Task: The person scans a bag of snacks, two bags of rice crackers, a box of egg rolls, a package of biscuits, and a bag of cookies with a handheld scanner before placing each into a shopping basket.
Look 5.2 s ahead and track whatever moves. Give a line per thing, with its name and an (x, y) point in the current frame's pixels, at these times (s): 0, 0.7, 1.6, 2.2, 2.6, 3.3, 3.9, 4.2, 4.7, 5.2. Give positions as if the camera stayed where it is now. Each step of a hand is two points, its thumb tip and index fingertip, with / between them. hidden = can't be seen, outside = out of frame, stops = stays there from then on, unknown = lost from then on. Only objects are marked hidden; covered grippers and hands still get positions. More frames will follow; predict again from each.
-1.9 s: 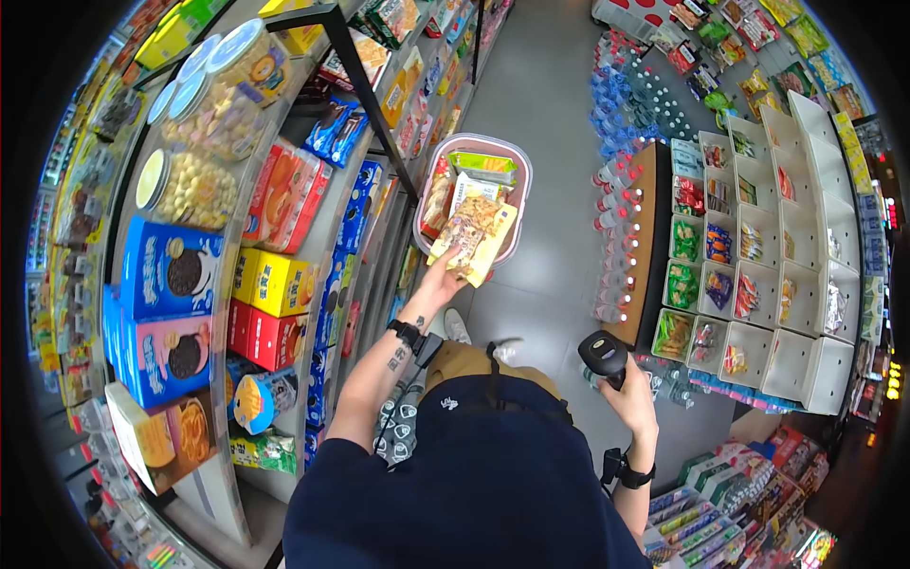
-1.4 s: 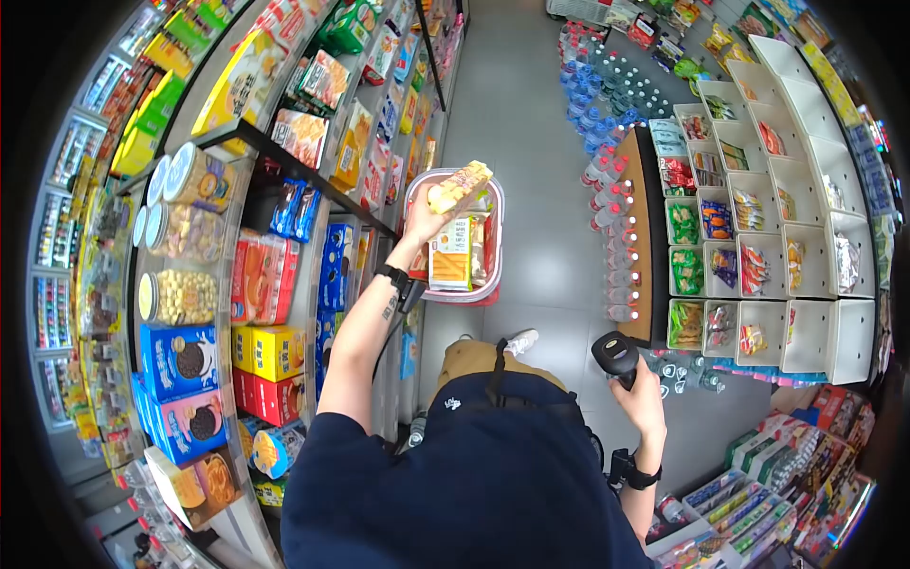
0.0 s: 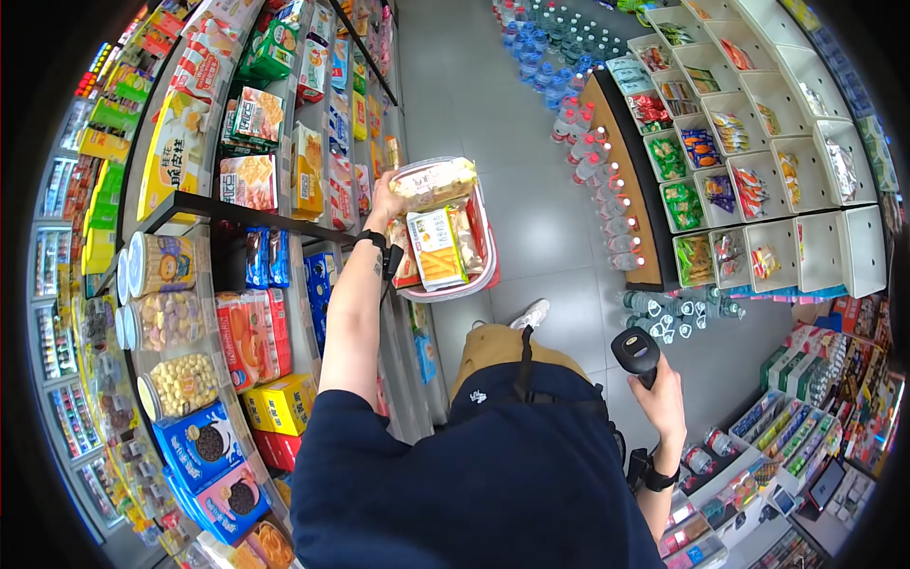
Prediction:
black handheld barcode scanner: (637, 353) (602, 340) (588, 381) (584, 362) (571, 353) (565, 352) (569, 361) (579, 374) (605, 365) (681, 349)
pale yellow biscuit package: hidden hidden (402, 314) hidden hidden hidden (409, 331) (422, 330) (497, 374) (618, 423)
left hand: (411, 198)/(401, 176) (449, 351)/(449, 353) (410, 334)/(394, 333) (435, 341)/(425, 333) (407, 332)/(398, 339) (400, 319)/(392, 326) (416, 326)/(408, 330) (434, 340)/(428, 345) (486, 394)/(485, 399) (589, 475)/(584, 476)
right hand: (634, 377)/(647, 357) (607, 364)/(616, 344) (592, 397)/(600, 384) (589, 375)/(593, 364) (574, 363)/(577, 353) (567, 360)/(568, 350) (572, 372)/(573, 361) (583, 385)/(585, 373) (614, 384)/(618, 371) (676, 378)/(665, 351)

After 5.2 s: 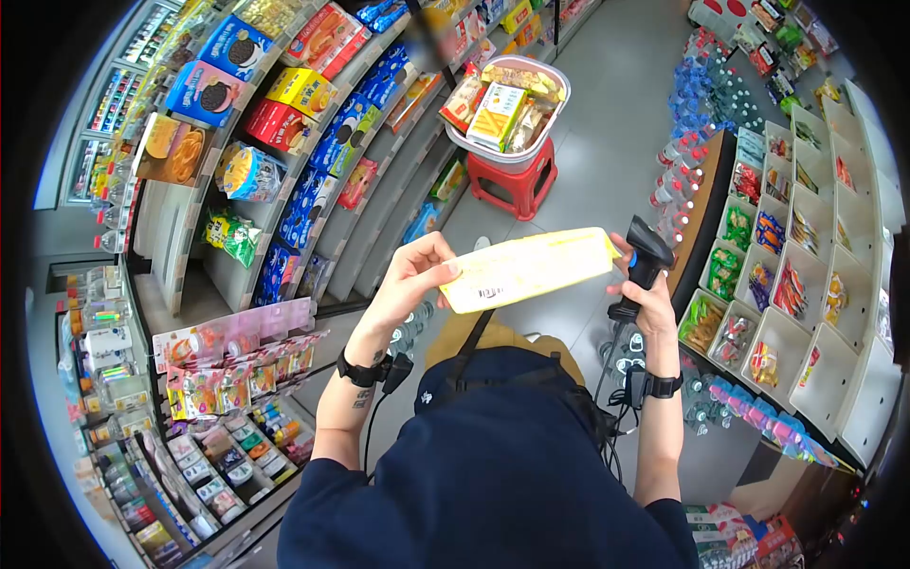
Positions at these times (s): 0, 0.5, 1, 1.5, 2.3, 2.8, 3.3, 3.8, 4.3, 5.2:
black handheld barcode scanner: (644, 256) (647, 272) (646, 272) (523, 350) (509, 322) (485, 294) (483, 287) (528, 331) (576, 402) (559, 372)
pale yellow biscuit package: (529, 269) (556, 287) (550, 288) (494, 275) (451, 264) (442, 242) (441, 228) (482, 258) (540, 315) (525, 291)
left hand: (457, 265)/(451, 269) (476, 277)/(484, 273) (511, 332)/(499, 268) (471, 304)/(457, 278) (430, 295)/(408, 270) (422, 272)/(399, 247) (426, 263)/(399, 237) (461, 291)/(440, 264) (515, 347)/(498, 322) (502, 324)/(482, 299)
right hand: (621, 284)/(625, 252) (607, 317)/(620, 271) (604, 315)/(621, 271) (527, 380)/(535, 374) (504, 361)/(515, 359) (484, 328)/(493, 328) (484, 321)/(490, 325) (525, 368)/(531, 374) (568, 433)/(572, 441) (552, 406)/(553, 413)

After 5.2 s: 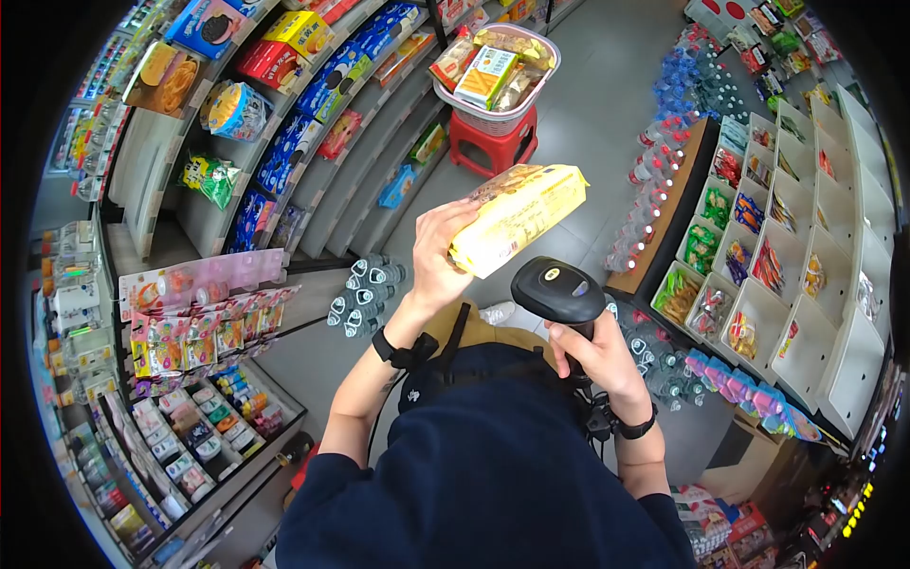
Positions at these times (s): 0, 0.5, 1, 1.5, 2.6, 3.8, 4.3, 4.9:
black handheld barcode scanner: (559, 292) (547, 269) (540, 257) (536, 192) (617, 42) (639, 29) (629, 38) (616, 40)
pale yellow biscuit package: (519, 216) (503, 209) (500, 199) (488, 152) (566, 35) (529, 22) outside (547, 17)
left hand: (495, 248)/(477, 216) (481, 239)/(464, 209) (478, 228)/(461, 198) (468, 175)/(450, 145) (547, 47)/(533, 18) (514, 29)/(506, 11) outside (524, 13)/outside
right hand: (553, 327)/(553, 338) (541, 303)/(541, 314) (534, 293)/(534, 295) (530, 222)/(535, 237) (618, 53)/(617, 65) (631, 35)/(632, 46) (616, 40)/(617, 53) (598, 36)/(601, 49)

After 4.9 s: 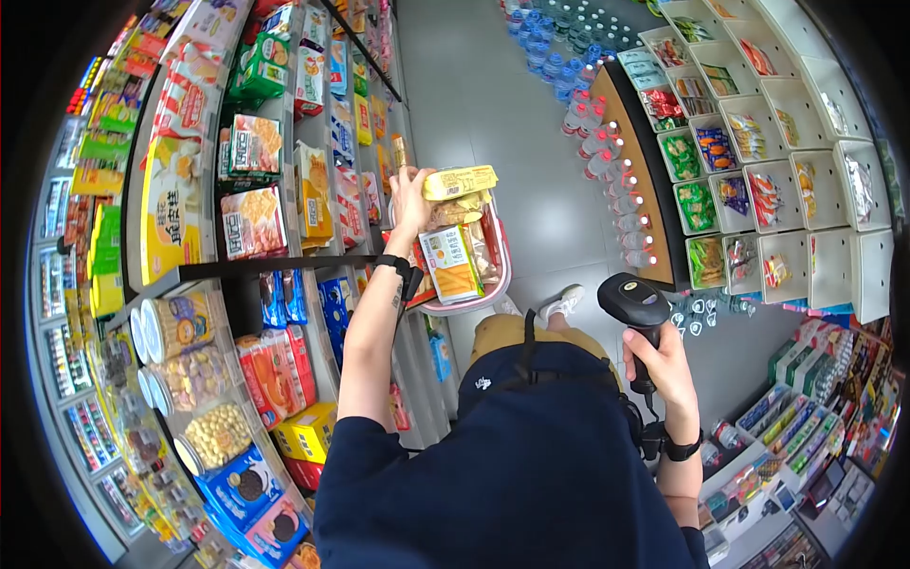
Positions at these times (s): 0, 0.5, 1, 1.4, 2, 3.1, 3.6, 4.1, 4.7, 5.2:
black handheld barcode scanner: (634, 306) (638, 309) (650, 311) (659, 315) (689, 366) (693, 434) (632, 458) (631, 446) (646, 396) (600, 396)
pale yellow biscuit package: (459, 182) (433, 196) stops
left hand: (436, 198)/(433, 172) (418, 206)/(397, 184) (433, 209)/(428, 179) (509, 240)/(504, 228) (506, 332)/(503, 330) (530, 419)/(530, 417) outside outside (522, 427)/(512, 419) (469, 378)/(454, 373)
right hand: (625, 333)/(628, 332) (629, 336)/(630, 331) (641, 337)/(643, 334) (648, 343)/(651, 332) (678, 388)/(673, 378) (686, 450)/(682, 442) (629, 471)/(630, 462) (629, 462)/(628, 451) (646, 413)/(644, 406) (600, 408)/(600, 408)

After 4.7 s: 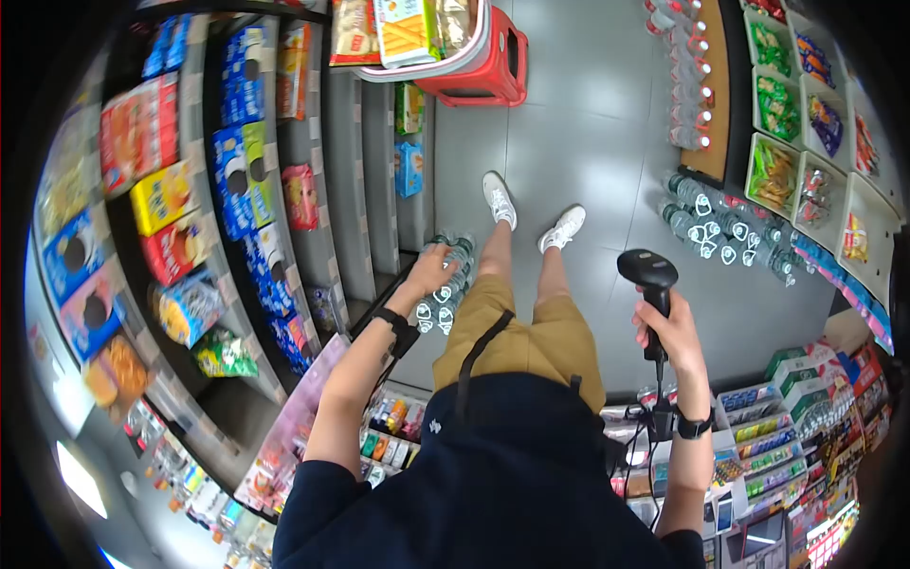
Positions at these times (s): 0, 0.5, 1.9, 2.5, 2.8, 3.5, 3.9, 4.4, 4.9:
black handheld barcode scanner: (648, 276) (580, 259) (563, 232) (560, 235) (559, 225) (566, 217) (536, 213) (531, 266) (513, 527)
light blue cookie bag: (411, 171) (411, 171) (409, 171) (410, 168) (452, 175) (487, 192) (486, 198) (417, 171) (307, 262)
left hand: (458, 264)/(450, 250) (428, 194)/(414, 185) (415, 167)/(398, 159) (418, 170)/(401, 165) (455, 183)/(442, 176) (484, 209)/(487, 214) (482, 217)/(486, 223) (410, 199)/(402, 205) (327, 313)/(335, 363)
right hand: (639, 304)/(640, 293) (572, 274)/(574, 276) (554, 238)/(554, 245) (552, 242)/(551, 248) (550, 238)/(552, 241) (572, 245)/(573, 216) (546, 239)/(549, 212) (531, 331)/(535, 280) (507, 554)/(506, 532)

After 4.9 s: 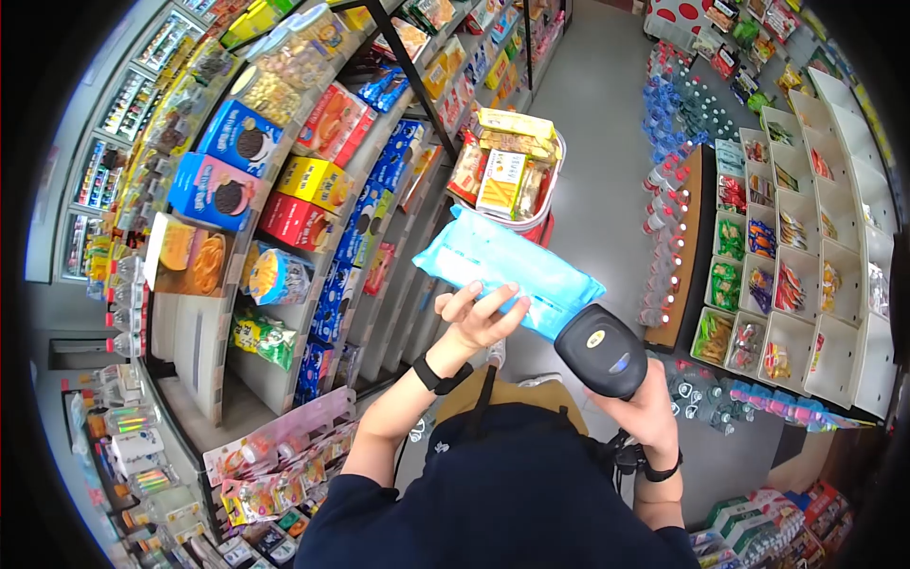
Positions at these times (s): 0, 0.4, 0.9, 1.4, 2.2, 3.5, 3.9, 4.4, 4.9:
black handheld barcode scanner: (601, 351) (609, 395) (653, 399) (633, 414) (576, 462) (626, 380) (631, 370) (610, 362) (601, 361)
light blue cookie bag: (509, 273) (487, 318) (454, 362) (454, 392) (461, 384) (485, 271) (483, 215) (489, 170) (487, 165)
left hand: (512, 295)/(528, 304) (515, 349)/(517, 360) (471, 378)/(468, 406) (494, 371)/(412, 394) (493, 371)/(422, 388) (489, 269)/(475, 248) (486, 222)/(480, 206) (489, 172)/(472, 166) (482, 169)/(467, 159)
right hand: (590, 395)/(595, 365) (589, 437)/(595, 415) (614, 433)/(623, 408) (599, 447)/(615, 421) (586, 498)/(580, 454) (612, 420)/(620, 403) (610, 399)/(618, 394) (590, 382)/(598, 383) (580, 381)/(588, 383)

